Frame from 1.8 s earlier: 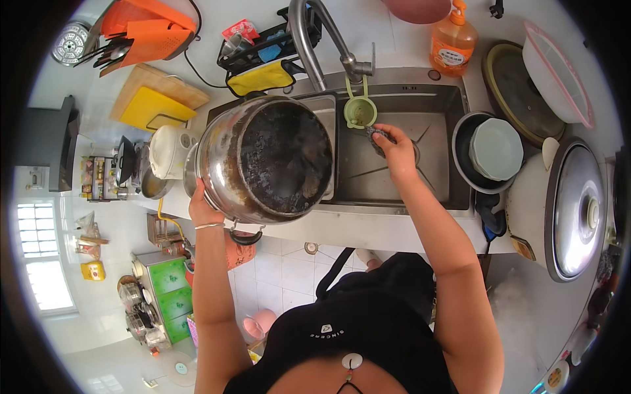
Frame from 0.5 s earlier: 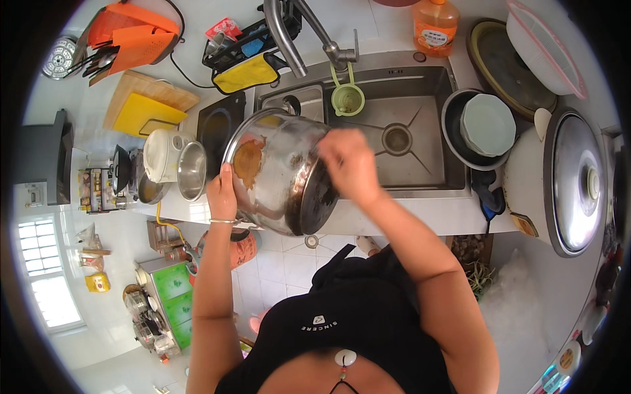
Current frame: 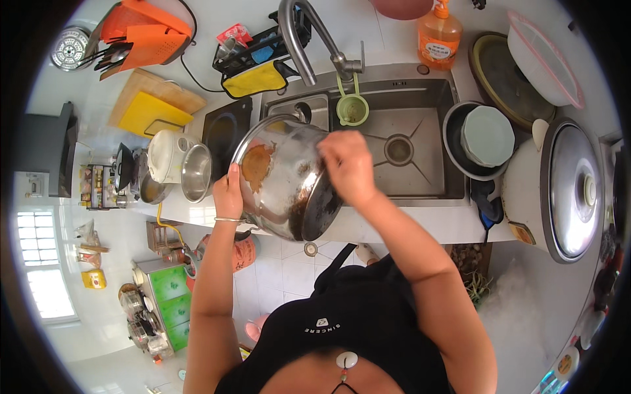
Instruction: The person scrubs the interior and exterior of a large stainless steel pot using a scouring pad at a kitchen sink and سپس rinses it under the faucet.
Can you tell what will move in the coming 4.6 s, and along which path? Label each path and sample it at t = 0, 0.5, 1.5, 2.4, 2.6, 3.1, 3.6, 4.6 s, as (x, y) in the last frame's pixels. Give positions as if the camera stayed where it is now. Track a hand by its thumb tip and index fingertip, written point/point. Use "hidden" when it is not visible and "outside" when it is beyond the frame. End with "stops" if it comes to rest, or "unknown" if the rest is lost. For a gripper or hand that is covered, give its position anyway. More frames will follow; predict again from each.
large stainless steel pot: (287, 177) (289, 177) (300, 174) (294, 179) (292, 180) (293, 169) (296, 168) (289, 174)
dark steel wool scourer: hidden hidden hidden (398, 143) (409, 153) (434, 177) stops
silver mesh scouring pad: hidden hidden hidden hidden hidden hidden (577, 229) (381, 153)
left hand: (235, 162)/(237, 187) (236, 171)/(239, 194) (243, 166)/(247, 189) (235, 183)/(244, 203) (234, 183)/(246, 198) (235, 169)/(242, 167) (242, 169)/(254, 182) (243, 137)/(246, 154)
right hand: (327, 157)/(320, 149) (297, 213)/(285, 207) (413, 144)/(416, 140) (403, 141)/(401, 132) (400, 173)/(417, 152) (500, 219)/(499, 214) (603, 248)/(612, 230) (384, 170)/(390, 145)

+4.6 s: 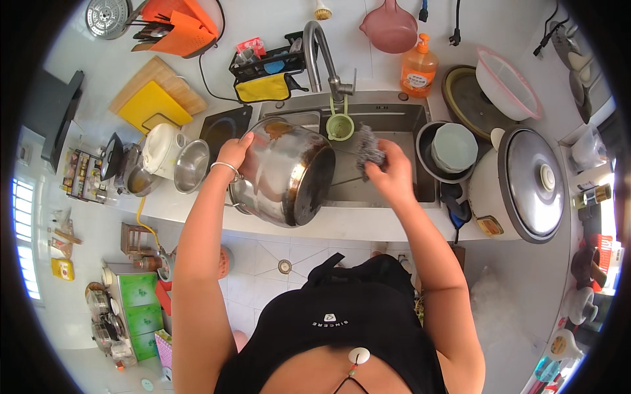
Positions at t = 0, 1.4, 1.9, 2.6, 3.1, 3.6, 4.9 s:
large stainless steel pot: (283, 172) (283, 163) (283, 163) (281, 164) (284, 161) (282, 159) (275, 172)
silver mesh scouring pad: (368, 150) (381, 120) (431, 66) (426, 67) (408, 86) (290, 159) (353, 127)
left hand: (250, 132)/(247, 150) (243, 134)/(240, 144) (241, 136)/(238, 147) (240, 139)/(238, 149) (244, 136)/(241, 148) (244, 132)/(240, 145) (231, 144)/(239, 153)
right hand: (370, 163)/(375, 145) (390, 107)/(385, 105) (430, 46)/(440, 52) (423, 44)/(431, 53) (418, 74)/(411, 72) (286, 178)/(272, 169) (352, 127)/(354, 117)

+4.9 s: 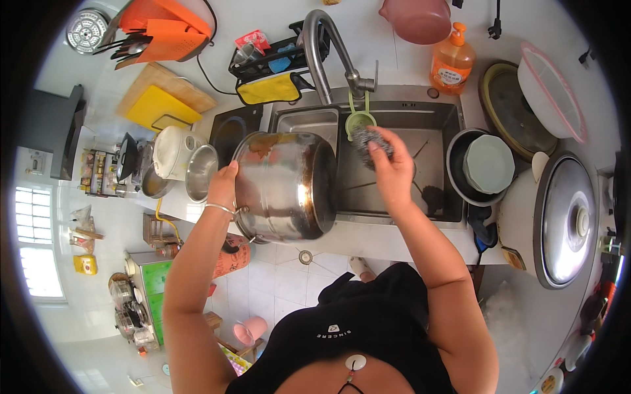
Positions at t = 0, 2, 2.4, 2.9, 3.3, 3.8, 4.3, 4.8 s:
large stainless steel pot: (285, 186) (292, 214) (292, 215) (294, 215) (295, 215) (293, 216) (292, 215) (284, 228)
silver mesh scouring pad: (371, 145) (332, 177) (330, 175) (328, 171) (327, 168) (329, 186) (332, 205) (323, 212)
left hand: (233, 160)/(244, 166) (245, 178)/(253, 192) (243, 179)/(253, 194) (244, 178)/(254, 195) (245, 176)/(255, 193) (245, 178)/(252, 195) (253, 176)/(272, 185) (212, 234)/(255, 218)
right hand: (370, 144)/(371, 130) (346, 190)/(332, 173) (346, 202)/(332, 184) (344, 188)/(335, 173) (339, 181)/(327, 168) (338, 193)/(320, 180) (324, 230)/(307, 217) (341, 215)/(316, 198)

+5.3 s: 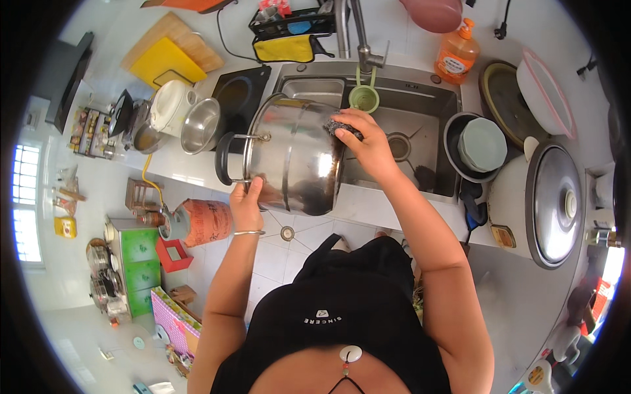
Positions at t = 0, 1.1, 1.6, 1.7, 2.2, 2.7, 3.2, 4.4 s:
large stainless steel pot: (296, 155) (308, 144) (300, 142) (300, 142) (291, 141) (295, 138) (292, 138) (279, 148)
silver mesh scouring pad: (342, 130) (345, 153) (360, 129) (358, 129) (350, 127) (322, 149) (343, 126) hidden
left hand: (259, 178)/(263, 179) (272, 117)/(266, 133) (263, 121)/(254, 141) (262, 122)/(253, 142) (247, 130)/(246, 147) (254, 123)/(249, 143) (249, 126)/(246, 145) (235, 154)/(238, 174)
right hand: (339, 134)/(337, 117) (351, 163)/(349, 147) (362, 140)/(361, 131) (346, 159)/(342, 145) (353, 143)/(351, 129) (335, 162)/(328, 148) (349, 139)/(347, 126) (331, 136)/(330, 128)

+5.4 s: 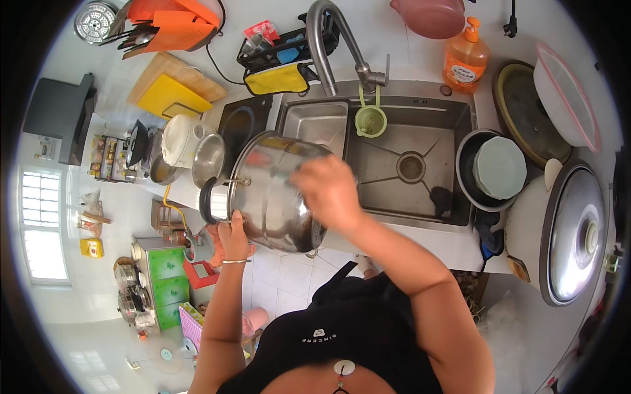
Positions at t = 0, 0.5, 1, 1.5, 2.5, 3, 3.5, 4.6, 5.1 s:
large stainless steel pot: (279, 191) (284, 180) (293, 202) (291, 207) (291, 202) (291, 201) (288, 202) stops
silver mesh scouring pad: hidden (318, 189) (348, 160) (347, 165) (329, 170) (312, 208) (324, 175) (323, 167) hidden
left hand: (236, 209)/(245, 224) (244, 182)/(252, 200) (256, 169)/(261, 176) (255, 176)/(260, 170) (261, 179)/(250, 160) (264, 180)/(252, 160) (266, 173)/(252, 157) (251, 164)/(252, 156) (250, 162)/(251, 155)
right hand: (312, 187)/(300, 179) (328, 192)/(321, 182) (344, 163)/(346, 151) (343, 167)/(343, 157) (334, 181)/(331, 171) (325, 210)/(318, 201) (329, 185)/(326, 177) (323, 180)/(319, 170) (317, 204)/(309, 199)

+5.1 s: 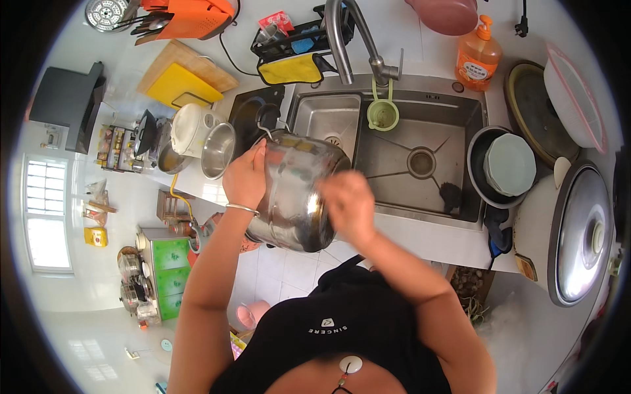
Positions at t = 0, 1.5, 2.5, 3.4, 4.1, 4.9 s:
large stainless steel pot: (294, 191) (291, 191) (283, 200) (292, 208) (293, 212) (287, 217)
silver mesh scouring pad: hidden hidden (305, 183) (300, 169) hidden hidden
left hand: (261, 149)/(263, 143) (263, 147)/(265, 141) (255, 194)/(241, 166) (246, 209)/(256, 221) (250, 201)/(257, 216) (254, 186)/(260, 201)
right hand: (328, 193)/(321, 187) (327, 176)/(319, 168) (318, 187)/(309, 177) (307, 174)/(303, 172) (308, 168)/(303, 169) (291, 197)/(293, 200)

